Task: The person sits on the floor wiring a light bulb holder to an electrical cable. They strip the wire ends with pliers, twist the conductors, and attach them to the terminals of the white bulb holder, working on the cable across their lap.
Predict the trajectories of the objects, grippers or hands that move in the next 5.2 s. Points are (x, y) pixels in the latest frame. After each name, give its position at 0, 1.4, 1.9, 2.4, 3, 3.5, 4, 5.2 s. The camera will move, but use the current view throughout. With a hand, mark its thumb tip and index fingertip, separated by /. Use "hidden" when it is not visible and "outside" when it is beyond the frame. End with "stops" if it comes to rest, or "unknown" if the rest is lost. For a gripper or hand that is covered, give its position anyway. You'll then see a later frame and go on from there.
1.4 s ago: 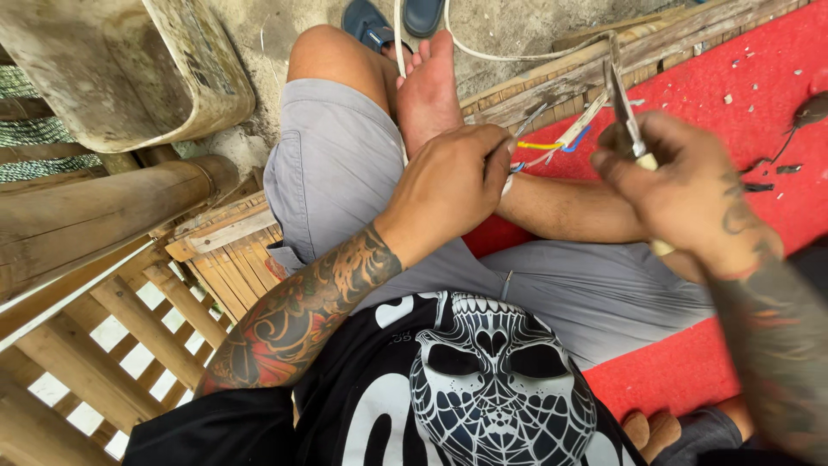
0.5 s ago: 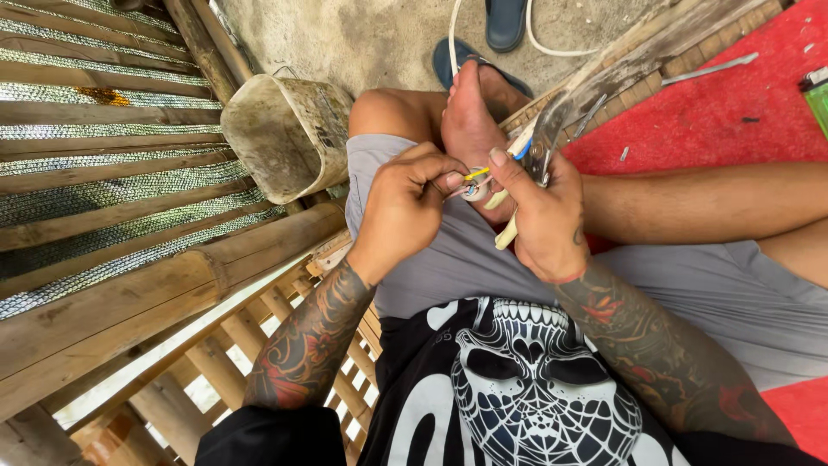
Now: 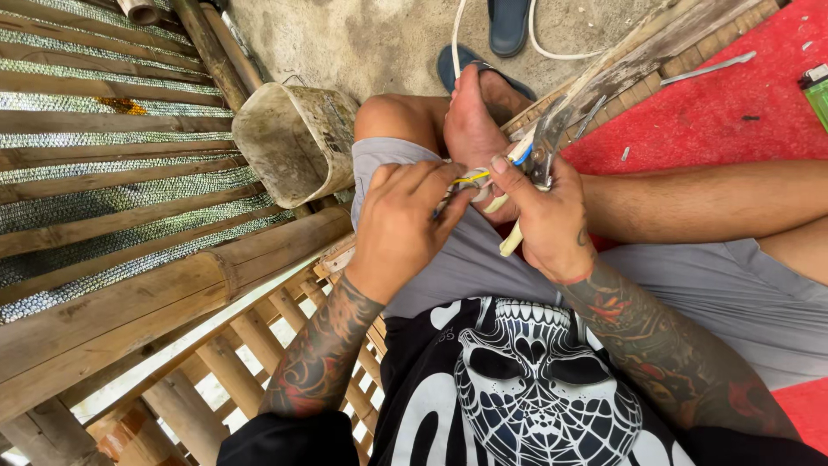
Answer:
cream-handled cutting pliers: (537, 175) (539, 185) (518, 172) (505, 180) (507, 184) (534, 183) (525, 184) (520, 190)
white bulb holder: (479, 190) (463, 191) (453, 185) (448, 191) (450, 189) (450, 170) (450, 167) (459, 164)
left hand: (465, 196)/(459, 181) (442, 186)/(452, 189) (432, 170)/(449, 181) (428, 174)/(444, 184) (431, 175)/(449, 185) (447, 189)/(455, 186) (452, 191)/(457, 189) (456, 190)/(466, 186)
right hand: (499, 165)/(500, 169) (545, 165)/(530, 122) (522, 165)/(505, 114) (513, 190)/(492, 130) (501, 203)/(514, 156) (542, 208)/(527, 148) (531, 209)/(525, 158) (523, 197)/(512, 149)

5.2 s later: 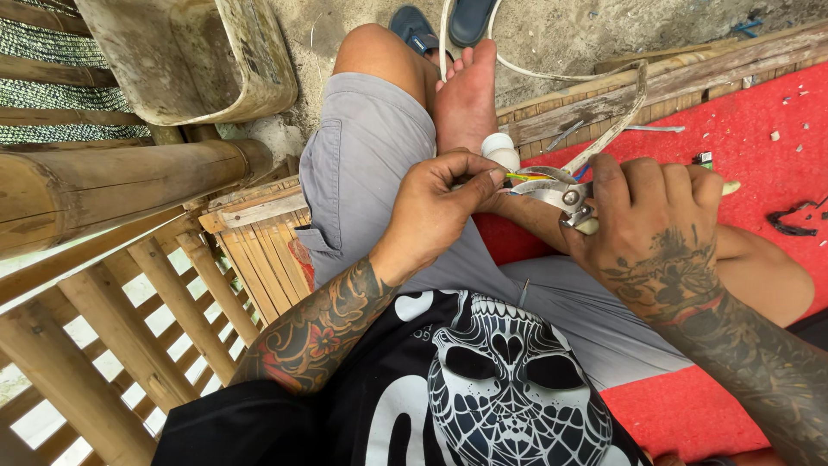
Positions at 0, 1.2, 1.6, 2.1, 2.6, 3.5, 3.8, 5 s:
cream-handled cutting pliers: (586, 202) (602, 211) (580, 249) (489, 263) (486, 247) (472, 233) (522, 264) (546, 261)
white electrical cable with coloured wires: (574, 166) (573, 162) (577, 164) (561, 167) (561, 156) (548, 153) (563, 159) (573, 137)
white bulb holder: (499, 151) (497, 151) (503, 155) (511, 161) (512, 157) (502, 155) (505, 161) (518, 120)
left hand: (496, 179)/(503, 178) (493, 188)/(500, 163) (511, 189)/(531, 167) (475, 174)/(506, 165) (482, 173)/(488, 154) (469, 166)/(474, 151) (441, 132)/(426, 130) (497, 161)/(519, 143)
right hand: (580, 208)/(600, 161) (586, 230)/(618, 173) (565, 283)/(536, 243) (498, 286)/(446, 264) (490, 267)/(448, 250) (466, 252)/(447, 259) (502, 292)/(490, 254) (547, 290)/(507, 254)

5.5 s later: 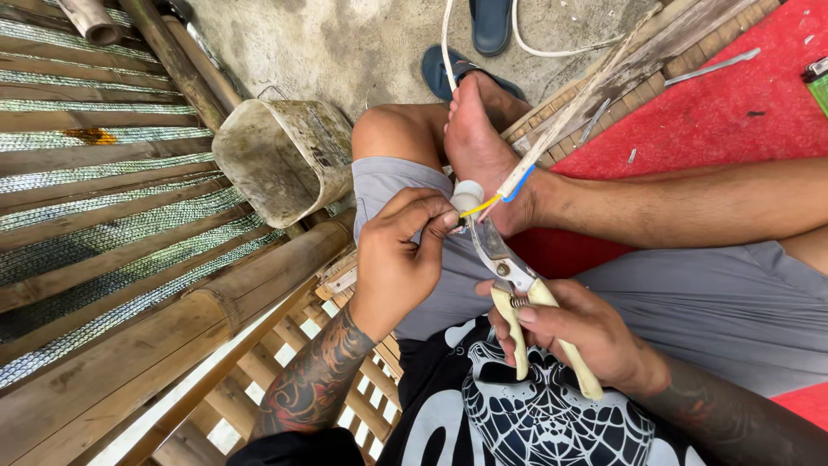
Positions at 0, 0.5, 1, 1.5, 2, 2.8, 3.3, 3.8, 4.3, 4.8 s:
cream-handled cutting pliers: (516, 289) (529, 304) (538, 274) (499, 294) (502, 305) (551, 327) (486, 323) (495, 322) (481, 312) (470, 306)
white electrical cable with coloured wires: (512, 185) (542, 183) (538, 188) (514, 202) (519, 214) (506, 231) (547, 238) (572, 249) (569, 246) (574, 256)
white bulb holder: (467, 199) (483, 198) (477, 200) (456, 215) (458, 226) (475, 239) (489, 250) (514, 259) stops
left hand: (449, 217)/(452, 210) (434, 215)/(441, 206) (465, 229)/(477, 222) (455, 245)/(467, 234) (461, 253)/(476, 242) (461, 260)/(464, 248) (450, 250)/(453, 239) (448, 258)/(490, 236) (451, 253)/(476, 234) (459, 271)/(479, 237)
right hand: (527, 313)/(482, 297) (524, 329)/(502, 285) (542, 297)/(573, 228) (501, 319)/(532, 260) (501, 333)/(537, 277) (531, 350)/(561, 284) (498, 332)/(450, 330) (510, 332)/(454, 327) (493, 318)/(442, 317) (474, 314)/(437, 310)

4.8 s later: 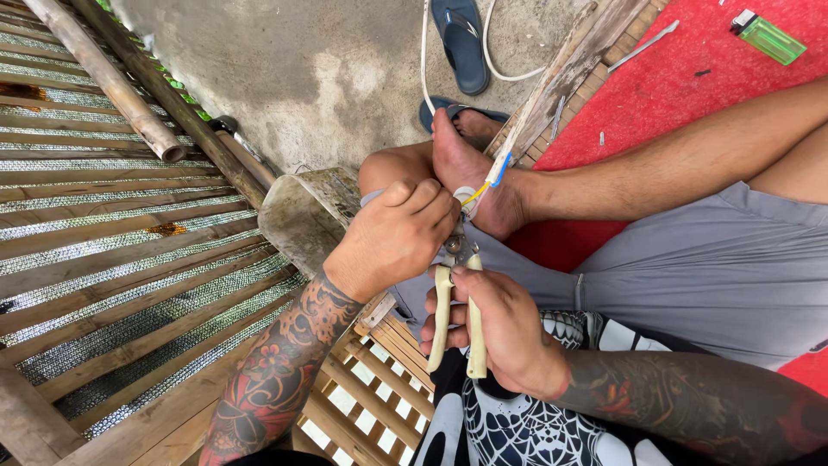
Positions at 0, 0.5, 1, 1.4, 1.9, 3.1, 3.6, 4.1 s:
cream-handled cutting pliers: (457, 265) (556, 242) (660, 31) (663, 32) (652, 40) stops
white electrical cable with coloured wires: (497, 172) (495, 160) stops
white bulb holder: (464, 199) (461, 196) (461, 196) (461, 196) (462, 185) (474, 187) (466, 181) (470, 180)
left hand: (441, 237)/(452, 204) (359, 170)/(342, 162) (422, 245)/(428, 209) (466, 252)/(446, 184) (455, 207)/(463, 195) (480, 210)/(462, 181) (479, 205)/(474, 186) (477, 221)/(472, 180)
right hand: (463, 274)/(435, 282) (548, 251)/(522, 230) (624, 72)/outside (613, 70)/outside (521, 190)/(511, 149) (488, 206)/(509, 169) (492, 206)/(502, 163) (725, 42)/outside

